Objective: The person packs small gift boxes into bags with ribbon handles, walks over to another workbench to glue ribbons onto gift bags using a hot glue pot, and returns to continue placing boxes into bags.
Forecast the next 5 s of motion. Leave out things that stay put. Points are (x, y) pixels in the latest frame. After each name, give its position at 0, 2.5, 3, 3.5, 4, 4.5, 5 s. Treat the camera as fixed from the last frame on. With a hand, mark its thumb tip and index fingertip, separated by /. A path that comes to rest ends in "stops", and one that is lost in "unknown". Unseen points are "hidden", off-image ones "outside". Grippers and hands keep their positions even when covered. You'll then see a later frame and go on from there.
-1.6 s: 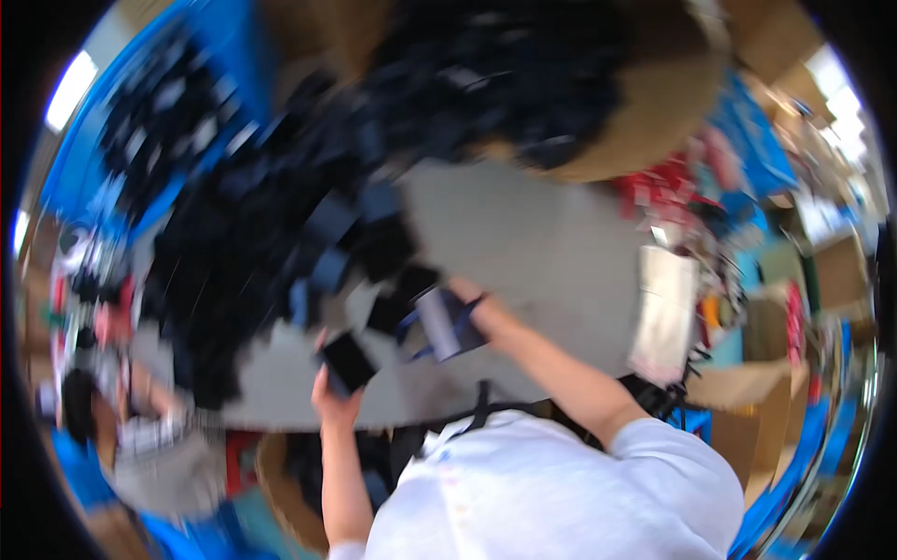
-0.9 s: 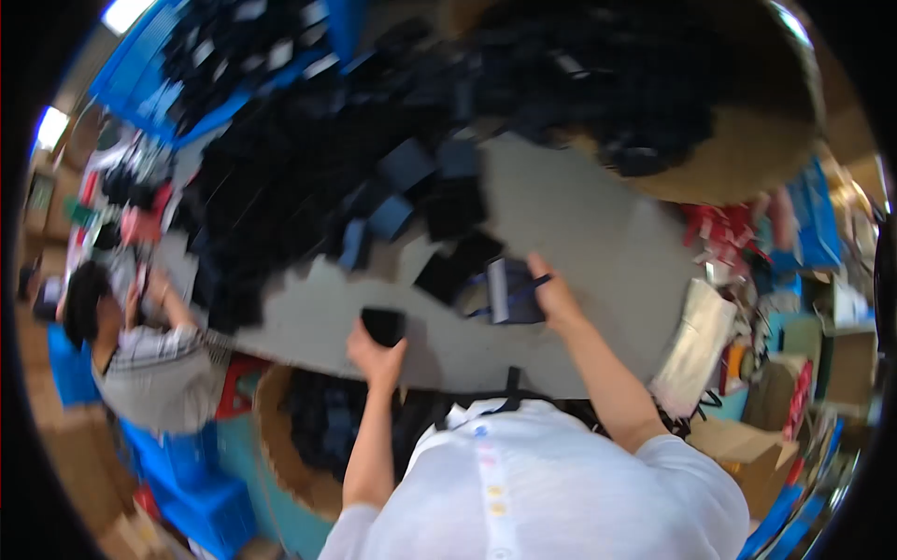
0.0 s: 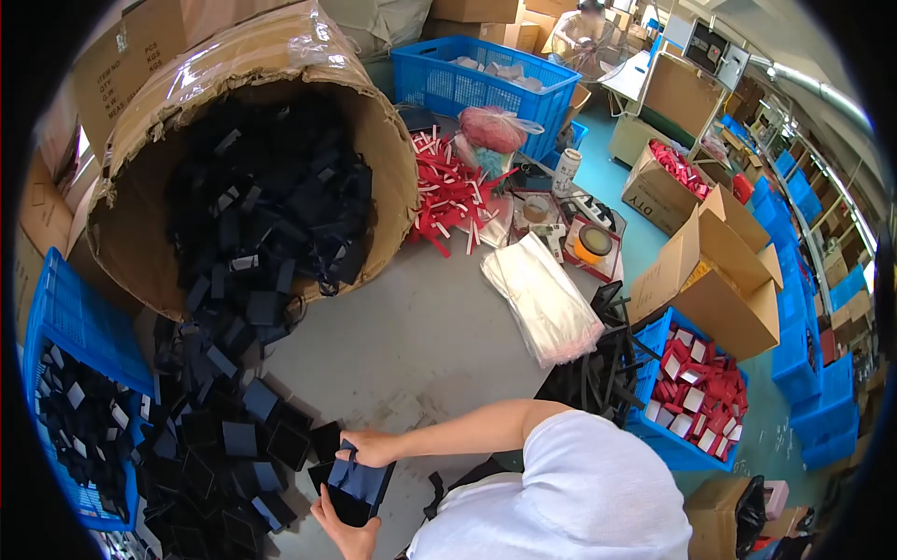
bunch of navy gift bags: (273, 259) (273, 259) (273, 259) (273, 259) (273, 259) (292, 244) (303, 290)

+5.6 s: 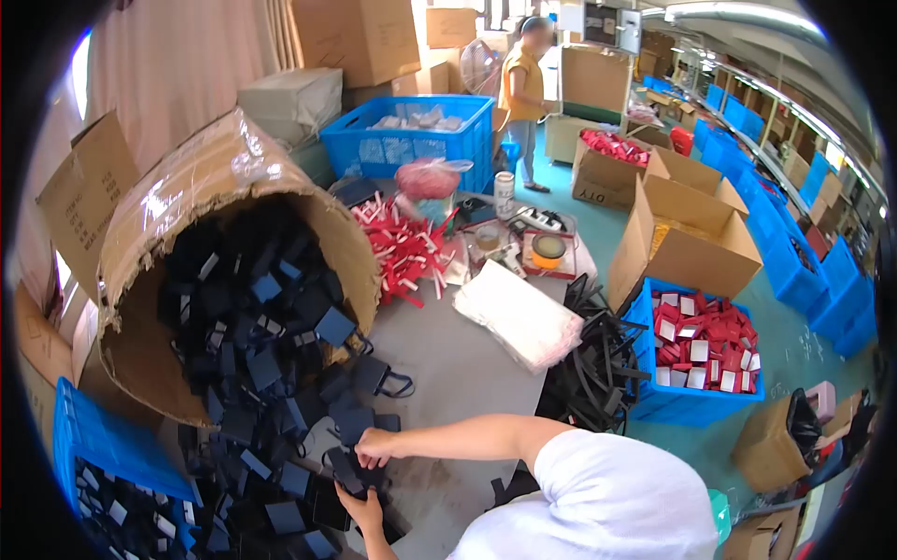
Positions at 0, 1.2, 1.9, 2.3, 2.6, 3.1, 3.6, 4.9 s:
navy gift bag with ribbon handles: (352, 472) (344, 498) (375, 524) (403, 509) (397, 508) (422, 517) (427, 527) hidden
left hand: (375, 490)/(338, 480) (348, 509)/(347, 488) (375, 510)/(366, 490) (390, 510)/(385, 492) (388, 527)/(382, 504) (405, 522)/(414, 514) (419, 543)/(409, 527) unknown
right hand: (359, 453)/(364, 463) (420, 471)/(415, 465) (382, 510)/(355, 493) (371, 481)/(370, 478) (385, 462)/(385, 475) (408, 492)/(402, 512) (411, 502)/(402, 508) unknown

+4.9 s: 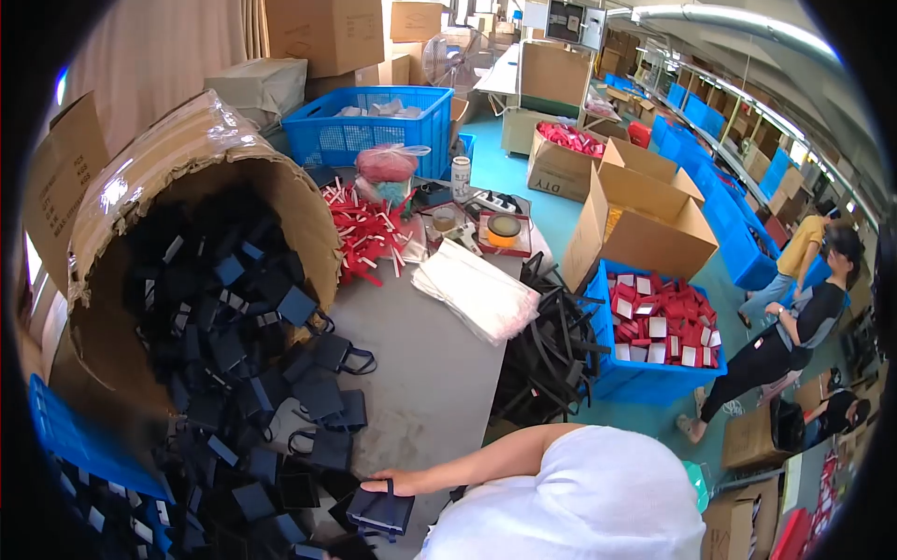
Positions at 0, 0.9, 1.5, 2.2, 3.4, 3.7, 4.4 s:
navy gift bag with ribbon handles: hidden (416, 492) (403, 493) (409, 544) (378, 534) (348, 550) (362, 532)
small black gift box: hidden (385, 549) (402, 545) (404, 544) hidden hidden hidden
navy gift bag with a loose ribbon: (349, 410) (349, 410) (349, 410) (349, 410) (349, 410) (364, 395) (465, 458)

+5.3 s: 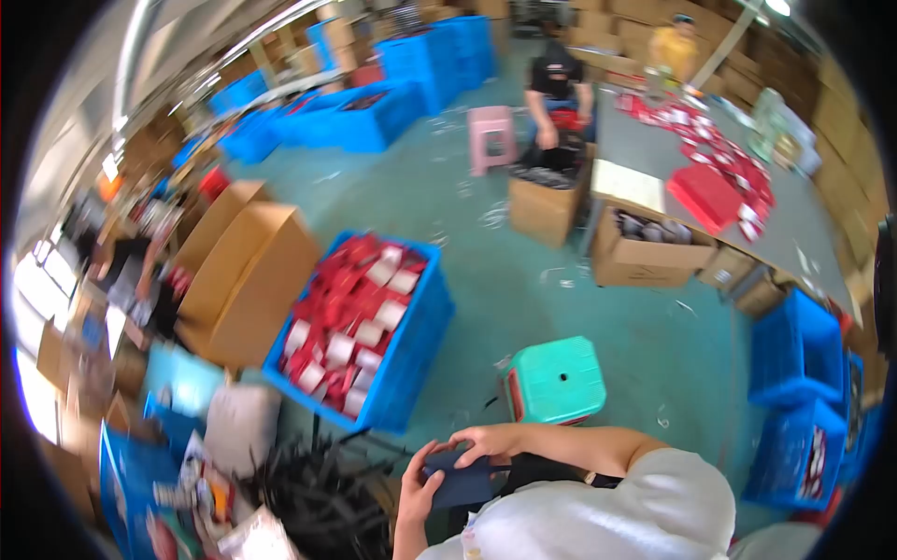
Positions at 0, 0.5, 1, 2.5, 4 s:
navy gift bag with a loose ribbon: (458, 476) (446, 265) (450, 145) (293, 106) (229, 115)
left hand: (447, 475)/(438, 446) (431, 262)/(442, 253) (448, 153)/(454, 157) (299, 109)/(297, 115) (232, 118)/(234, 118)
right hand: (460, 466)/(448, 455) (457, 282)/(446, 290) (481, 174)/(472, 184) (301, 106)/(305, 106) (232, 118)/(234, 120)

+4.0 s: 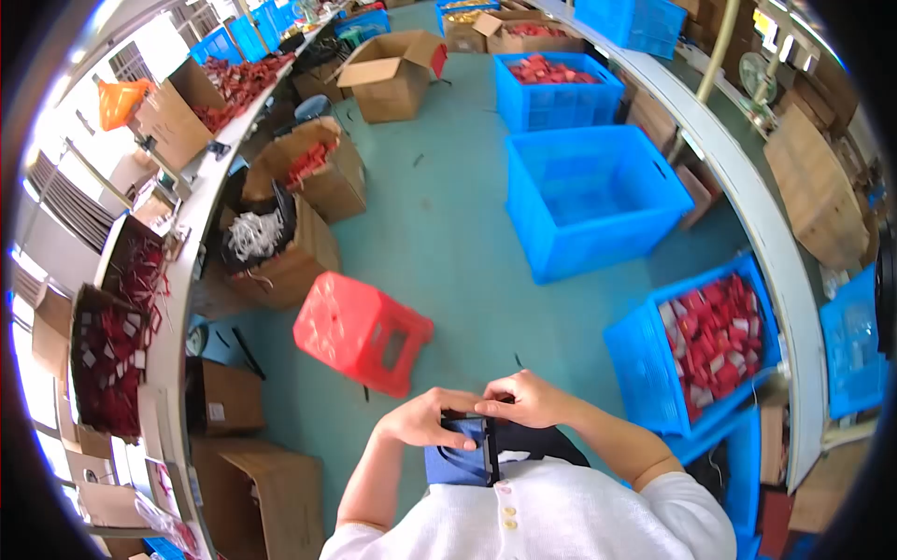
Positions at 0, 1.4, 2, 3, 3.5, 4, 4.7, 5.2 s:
navy gift bag with a loose ribbon: (461, 451) (436, 13) outside outside outside (338, 9) (326, 17) (326, 18)
left hand: (476, 449)/(492, 416) (437, 11)/(436, 8) outside outside outside (338, 9)/(335, 11) (327, 17)/(325, 19) (327, 18)/(324, 20)
right hand: (481, 410)/(488, 407) (442, 11)/(443, 13) outside outside outside (328, 13)/(330, 13) (317, 24)/(319, 24) (318, 25)/(319, 25)

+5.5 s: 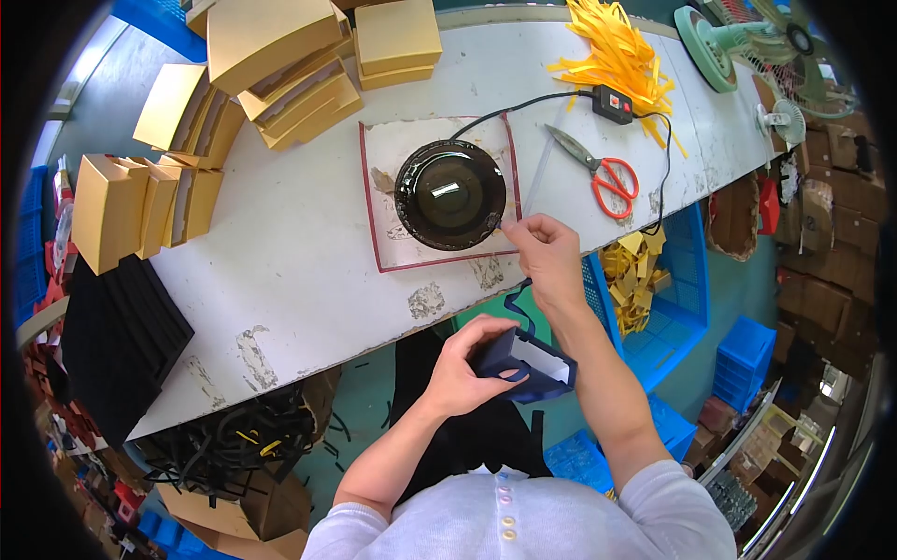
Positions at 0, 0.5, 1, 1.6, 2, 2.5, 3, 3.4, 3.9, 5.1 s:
navy gift bag with a loose ribbon: (526, 365) (518, 418) (540, 470) (463, 550) (465, 556) (464, 547) (457, 515) (459, 497) outside outside
left hand: (523, 379)/(519, 325) (511, 415)/(506, 357) (531, 461)/(532, 408) (465, 551)/(447, 500) outside/(450, 528) outside/(448, 523) (457, 512)/(436, 471) (459, 497)/(442, 453) outside/(478, 552) outside
right hand: (509, 222)/(516, 233) (642, 240)/(632, 264) (705, 304)/(677, 332) (556, 550)/(576, 533) (541, 541)/(562, 531) (543, 519)/(548, 510) (648, 409)/(627, 420) (574, 445)/(564, 442) (637, 488)/(626, 492) outside

